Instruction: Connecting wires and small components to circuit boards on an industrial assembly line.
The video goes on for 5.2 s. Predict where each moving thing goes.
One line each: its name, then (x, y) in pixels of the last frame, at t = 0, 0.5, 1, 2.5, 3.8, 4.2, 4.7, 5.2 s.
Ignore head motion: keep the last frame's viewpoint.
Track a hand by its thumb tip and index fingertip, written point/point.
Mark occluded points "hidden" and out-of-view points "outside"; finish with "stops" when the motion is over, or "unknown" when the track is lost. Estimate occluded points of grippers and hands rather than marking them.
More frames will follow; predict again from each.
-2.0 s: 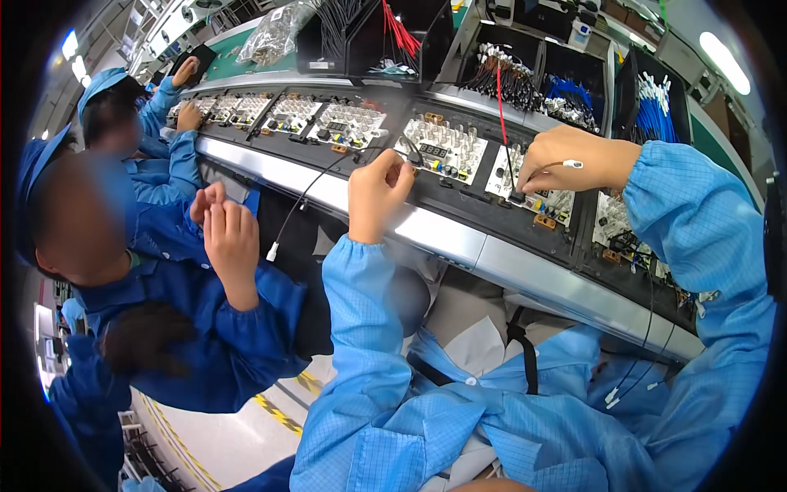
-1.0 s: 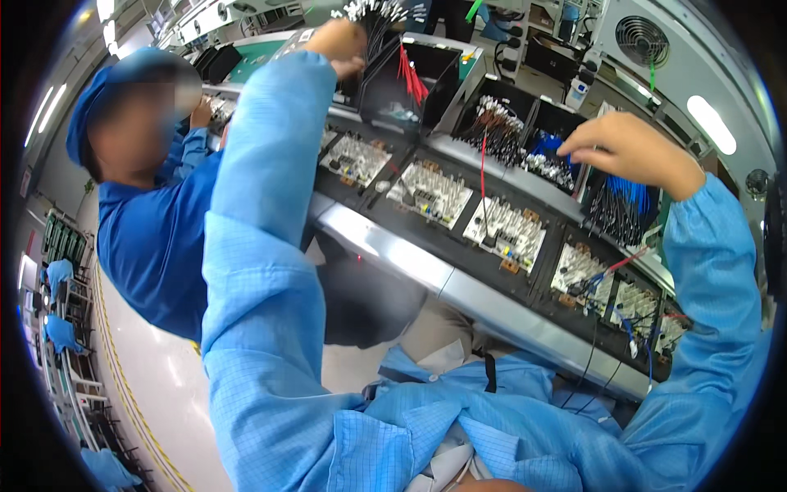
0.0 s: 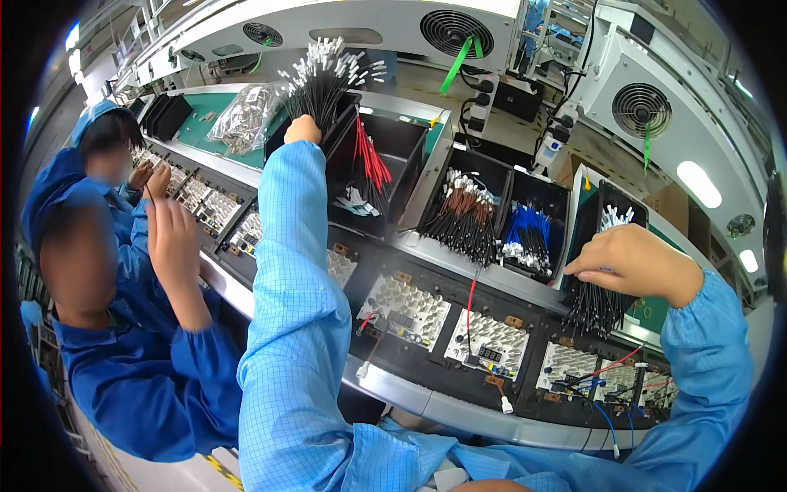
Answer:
black wire with white terminal: hidden hidden hidden (450, 432) (458, 431) (464, 432) (448, 461) (448, 461)
left hand: (319, 128)/(309, 127) (310, 75)/(301, 78) (487, 444)/(426, 375) (459, 405)/(465, 401) (465, 406)/(470, 404) (446, 418)/(450, 418) (425, 417)/(434, 412) (433, 417)/(444, 412)
right hand: (587, 280)/(576, 274) (566, 295)/(555, 289) (506, 297)/(508, 255) (491, 359)/(490, 355) (505, 358)/(501, 355) (543, 190)/(547, 187) (519, 225)/(541, 223) (537, 222)/(550, 223)

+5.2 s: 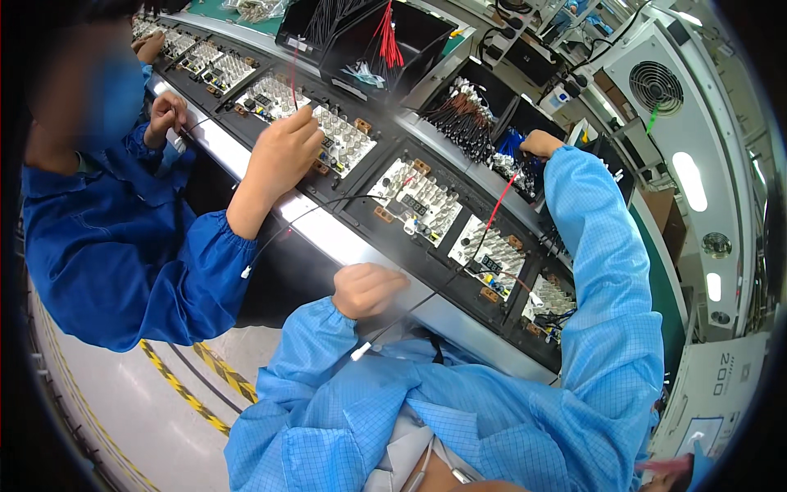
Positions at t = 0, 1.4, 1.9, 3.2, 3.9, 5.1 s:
V-shaped blue wire with ring terminal: hidden (570, 68) hidden (285, 370) (340, 216) (398, 214)
V-shaped blue wire with ring terminal: hidden (577, 80) hidden (450, 384) (547, 394) (543, 405)
left hand: (390, 284)/(403, 279) (373, 261)/(385, 259) (414, 171)/(434, 151) (316, 340)/(316, 318) (366, 208)/(365, 196) (387, 216)/(401, 210)
right hand: (518, 145)/(529, 152) (591, 95)/(589, 99) unknown

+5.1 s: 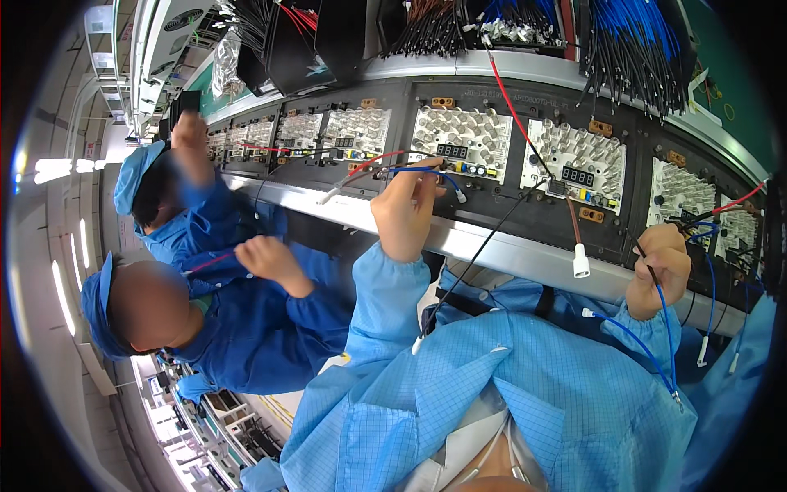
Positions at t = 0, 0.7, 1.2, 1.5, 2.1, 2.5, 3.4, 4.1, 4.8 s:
V-shaped blue wire with ring terminal: (416, 170) (434, 148) (438, 154) stops
V-shaped blue wire with ring terminal: (662, 344) (667, 320) (676, 279) (690, 275) (679, 226) (657, 204) (660, 244) (696, 226) (696, 226)
left hand: (425, 174)/(434, 161) (443, 165)/(442, 151) (447, 182)/(442, 160) (455, 187)/(453, 177) (480, 186)/(474, 190) (465, 198)/(464, 192) (451, 238)/(441, 249) (454, 263)/(442, 271) (415, 256)/(399, 228)
right hand: (628, 266)/(649, 256) (619, 246)/(637, 243) (613, 229)/(624, 226) (622, 223)/(633, 218) (624, 194)/(628, 192) (616, 182)/(621, 180) (608, 205)/(614, 200) (643, 265)/(645, 245) (658, 294)/(657, 287)

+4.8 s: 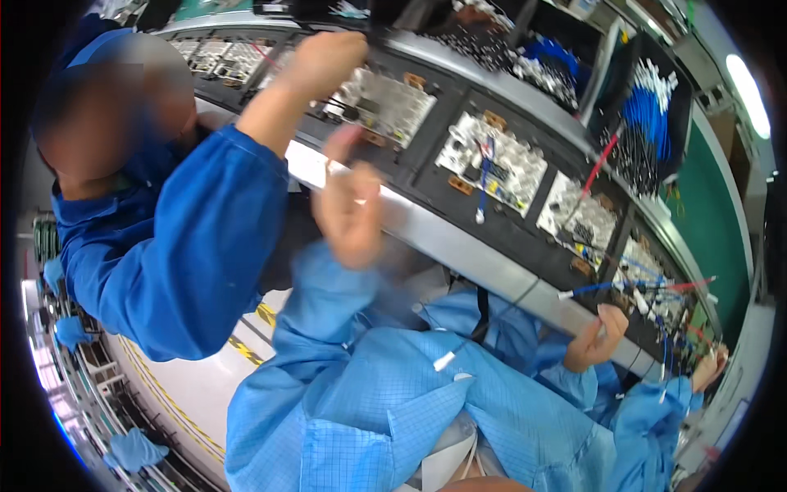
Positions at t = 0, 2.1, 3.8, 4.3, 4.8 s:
left hand: (395, 202)/(390, 165) outside (448, 24)/(445, 16) unknown
right hand: (602, 321)/(604, 314) (597, 338)/(606, 339) (608, 332)/(613, 329) (609, 331)/(619, 330) (602, 314)/(609, 312)

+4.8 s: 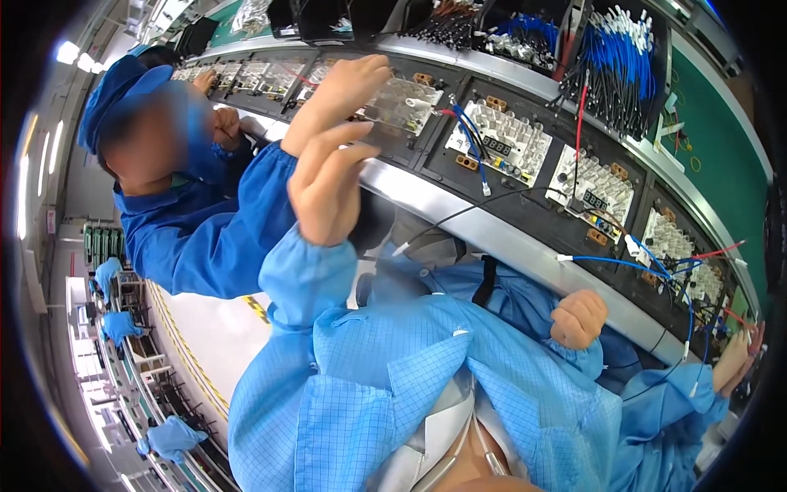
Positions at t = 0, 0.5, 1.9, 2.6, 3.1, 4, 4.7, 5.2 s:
black wire with white terminal: (180, 237) (354, 207) (386, 197) (447, 205) stops
left hand: (389, 181)/(394, 174) (440, 135)/(444, 122) (455, 148)/(466, 141) (347, 224)/(378, 240) (421, 176)/(399, 180) (387, 149)/(388, 113) (401, 141)/(397, 97) (422, 174)/(413, 116)
right hand: (553, 311)/(561, 311) (546, 314)/(555, 312) (545, 309)/(551, 303) (540, 279)/(542, 284) (560, 262)/(561, 265) (529, 289)/(531, 289) (758, 234)/(760, 208) (615, 64)/(632, 72)

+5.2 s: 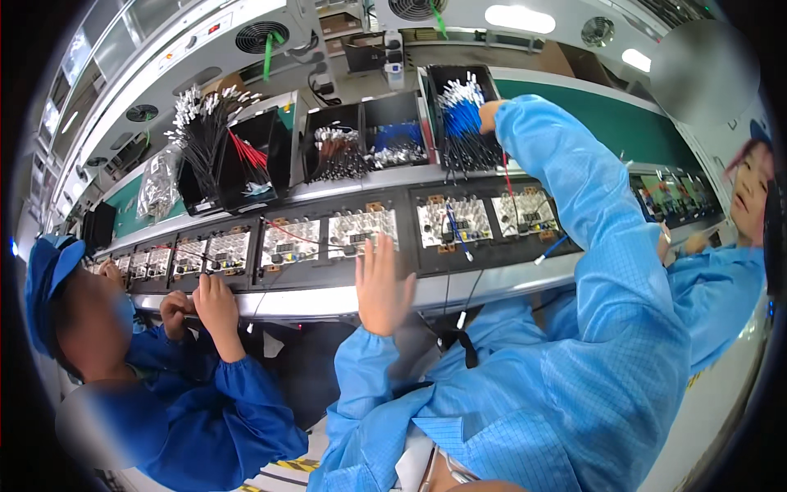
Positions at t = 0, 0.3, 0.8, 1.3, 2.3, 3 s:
pair of blue wires with white connectors: hidden hidden hidden (485, 106) (397, 334) (333, 369)
left hand: (410, 275)/(387, 236) (407, 277)/(388, 240) (402, 274)/(389, 240) (399, 275)/(388, 244) (467, 333)/(482, 317) (366, 352)/(379, 345)
right hand: (478, 127)/(491, 123) (475, 130)/(490, 129) (483, 82)/(494, 90) (488, 69)/(499, 76) (514, 317)/(507, 295) (485, 167)/(485, 163)

